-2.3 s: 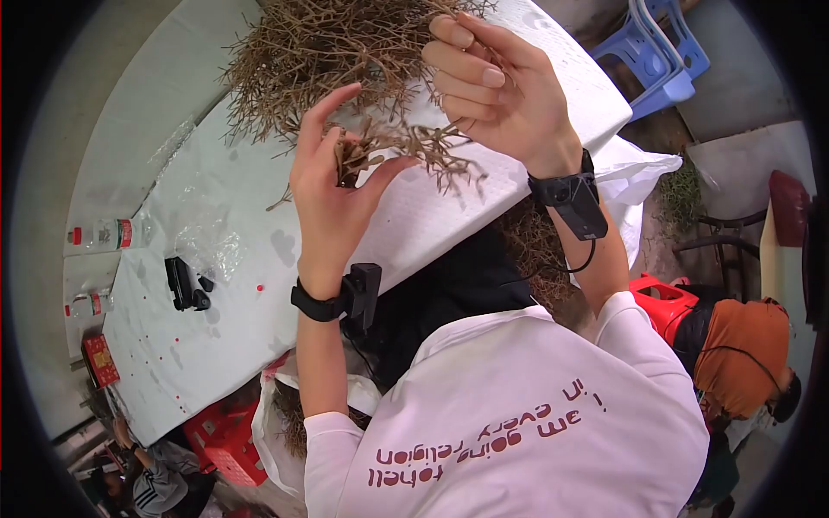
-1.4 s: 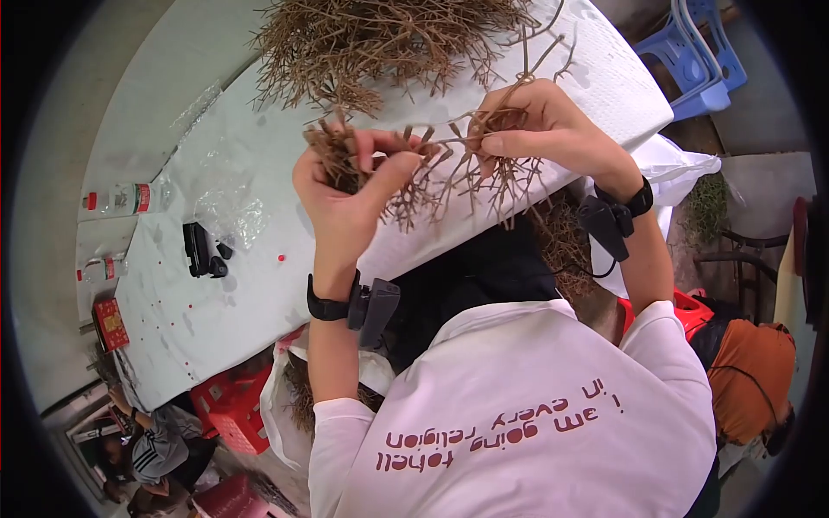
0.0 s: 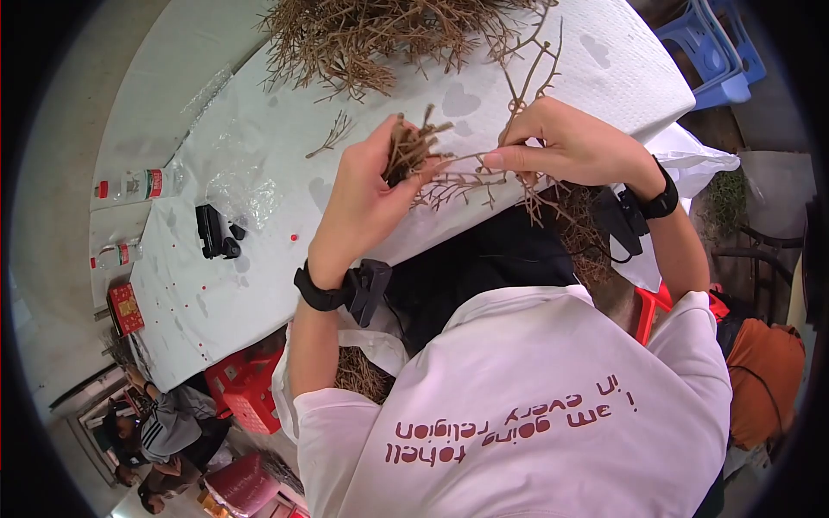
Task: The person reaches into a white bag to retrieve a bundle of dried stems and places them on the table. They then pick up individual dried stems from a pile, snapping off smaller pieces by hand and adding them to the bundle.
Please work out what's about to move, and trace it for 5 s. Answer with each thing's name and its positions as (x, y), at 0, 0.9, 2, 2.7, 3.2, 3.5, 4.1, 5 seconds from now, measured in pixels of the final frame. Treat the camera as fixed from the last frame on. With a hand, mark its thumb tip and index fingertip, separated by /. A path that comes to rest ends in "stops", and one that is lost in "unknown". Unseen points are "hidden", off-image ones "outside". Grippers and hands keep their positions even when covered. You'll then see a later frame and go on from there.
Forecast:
bundle of short dried stems: (408, 150) (358, 151) (245, 181) (449, 153) (434, 153) (359, 149) (285, 179) (430, 141)
branched dried stem: (516, 153) (519, 129) (573, 85) (509, 118) (505, 109) (510, 112) (573, 102) (492, 88)
left hand: (435, 160)/(414, 153) (421, 155)/(393, 159) (296, 172)/(283, 158) (492, 168)/(458, 135) (492, 159)/(461, 161) (414, 139)/(391, 155) (312, 173)/(297, 170) (468, 143)/(445, 134)
right hand: (489, 162)/(519, 166) (511, 102)/(540, 144) (573, 106)/(576, 123) (479, 127)/(475, 131) (475, 105)/(478, 122) (500, 129)/(525, 154) (550, 70)/(547, 103) (465, 103)/(449, 105)

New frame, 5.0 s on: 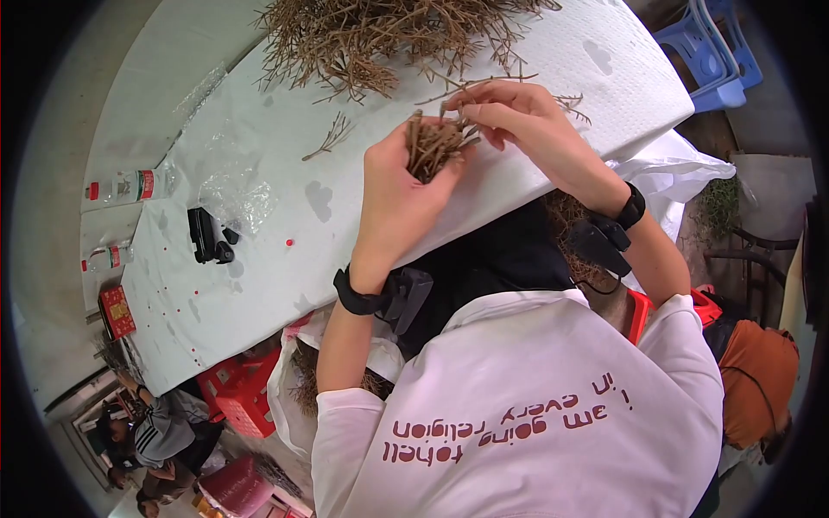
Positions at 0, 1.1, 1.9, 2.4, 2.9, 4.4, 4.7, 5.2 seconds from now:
bundle of short dried stems: (434, 146) (394, 222) (242, 394) (266, 431) hidden hidden hidden hidden
branched dried stem: (499, 93) (666, 77) hidden hidden hidden hidden hidden hidden
left hand: (474, 149)/(449, 140) (427, 199)/(423, 190) (182, 407)/(193, 390) (244, 426)/(251, 419) (328, 341)/(294, 334) (384, 41)/outside (362, 45)/(325, 13) (302, 31)/(267, 7)
right hand: (471, 108)/(453, 110) (650, 69)/(638, 57) (595, 216)/(596, 208) (465, 260)/(468, 253) (459, 266)/(462, 257) unknown

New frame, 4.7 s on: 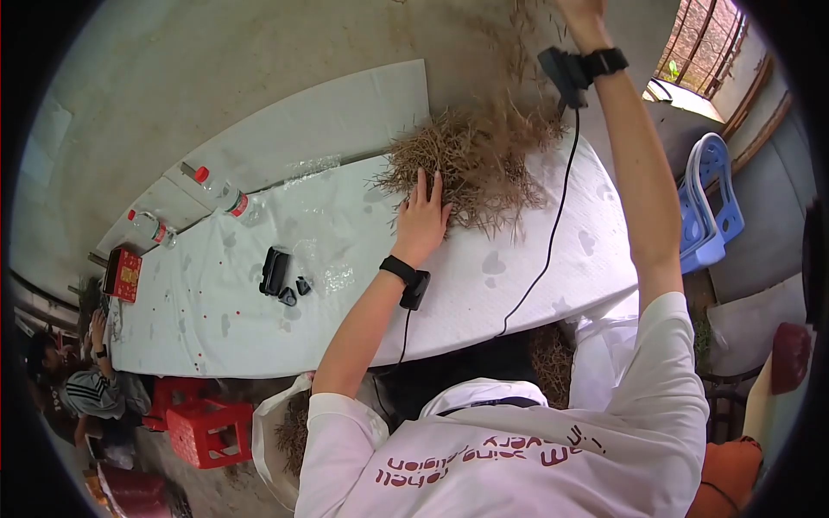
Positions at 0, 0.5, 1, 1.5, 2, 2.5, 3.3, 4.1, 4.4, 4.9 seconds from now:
long tangled dried branch: (521, 71) (505, 54) (499, 40) (644, 80) (548, 239) (493, 263) (466, 319) (480, 334) (518, 300) (482, 305)
left hand: (450, 206)/(436, 173) (433, 190)/(415, 157) (448, 113)/(446, 128) (396, 128)/(397, 137) (481, 147)/(463, 105) (450, 253)/(459, 256) (339, 309)/(375, 311) (433, 336)/(432, 341) (359, 328)/(355, 340) (455, 327)/(435, 318)
right hand: outside outside outside (686, 48)/(667, 46) (578, 101)/(560, 122) (510, 175)/(464, 220) (455, 313)/(443, 304) (458, 334)/(464, 342) (497, 298)/(502, 308) (454, 295)/(457, 299)

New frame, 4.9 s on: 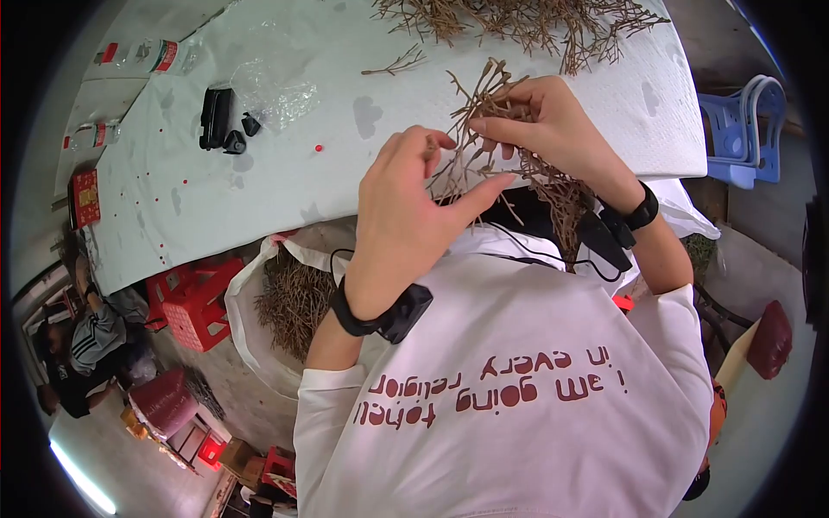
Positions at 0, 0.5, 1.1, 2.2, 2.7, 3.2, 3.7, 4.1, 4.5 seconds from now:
long tangled dried branch: (521, 145) (517, 159) (514, 165) (583, 142) (551, 138) (537, 135) (533, 171) (513, 161) (505, 161)
bundle of short dried stems: (438, 181) (443, 204) (435, 171) (190, 207) (377, 123) (401, 122) (404, 113) (385, 117) (250, 133)
left hand: (476, 178)/(445, 160) (457, 201)/(441, 179) (451, 168)/(431, 170) (198, 179)/(209, 182) (393, 115)/(397, 138) (418, 114)/(417, 132) (422, 99)/(419, 110) (411, 102)/(411, 114) (274, 121)/(285, 129)
right hand: (477, 123)/(479, 129) (475, 141)/(484, 146) (475, 158)/(496, 168) (557, 129)/(561, 143) (518, 87)/(526, 111) (484, 67)/(503, 49) (440, 98)/(466, 100) (439, 109)/(464, 112) outside

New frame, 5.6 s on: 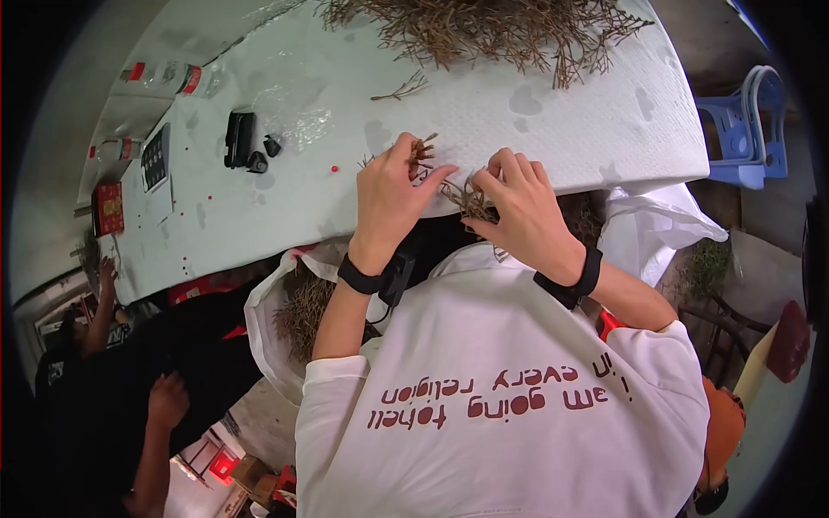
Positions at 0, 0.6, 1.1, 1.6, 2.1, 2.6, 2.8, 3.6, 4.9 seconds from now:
long tangled dried branch: (475, 205) (542, 207) (509, 116) (512, 113) (483, 159) (456, 124) (455, 128) (478, 154) (547, 136)
bundle of short dried stems: (414, 155) (309, 166) (316, 146) (406, 159) (393, 140) (391, 149) (404, 148) (422, 172) (455, 104)
left hand: (448, 167)/(416, 156) (311, 129)/(321, 145) (365, 136)/(340, 151) (461, 194)/(406, 166) (446, 162)/(391, 153) (451, 165)/(398, 159) (458, 161)/(411, 158) (449, 176)/(450, 185) (499, 112)/(472, 115)
right hand: (477, 216)/(484, 186) (556, 232)/(541, 196) (539, 112)/(499, 99) (518, 90)/(481, 80) (481, 156)/(454, 126) (456, 121)/(462, 112) (458, 126)/(467, 114) (469, 168)/(474, 164) (508, 80)/(508, 73)

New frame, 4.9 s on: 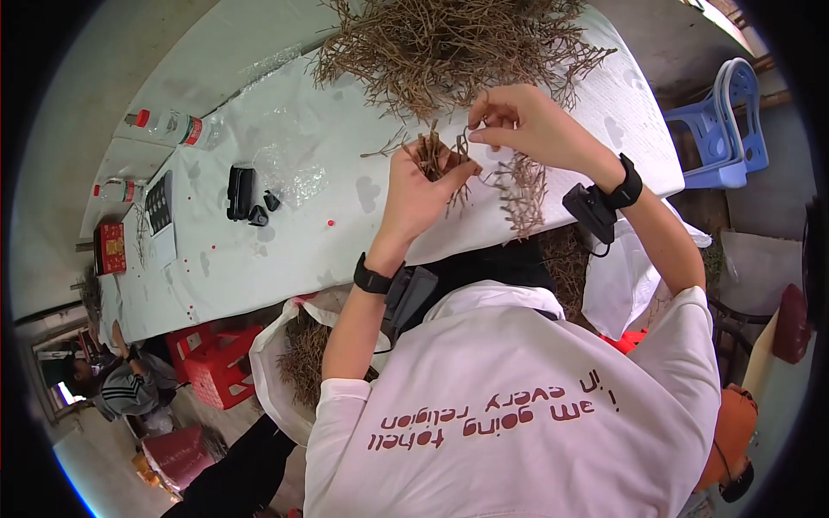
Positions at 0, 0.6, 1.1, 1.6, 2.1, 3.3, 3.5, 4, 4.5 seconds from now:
long tangled dried branch: (518, 181) (541, 202) (556, 141) (525, 166) (517, 157) (480, 177) (471, 183) (490, 223) (536, 147)
bundle of short dried stems: (434, 161) (424, 202) (366, 211) (409, 152) (469, 159) (425, 167) (411, 172) (410, 216) (295, 222)
left hand: (474, 165)/(450, 170) (445, 208)/(444, 207) (386, 206)/(388, 215) (462, 157)/(445, 151) (521, 190)/(497, 162) (461, 167)/(437, 149) (445, 176)/(425, 158) (438, 236)/(424, 220) (328, 228)/(322, 207)
right hand: (479, 135)/(479, 127) (488, 180)/(503, 184) (542, 61)/(540, 88) outside/(561, 20) (522, 47)/(510, 63) (474, 182)/(472, 164) (477, 194)/(473, 175) (497, 224)/(505, 217) (545, 137)/(551, 138)

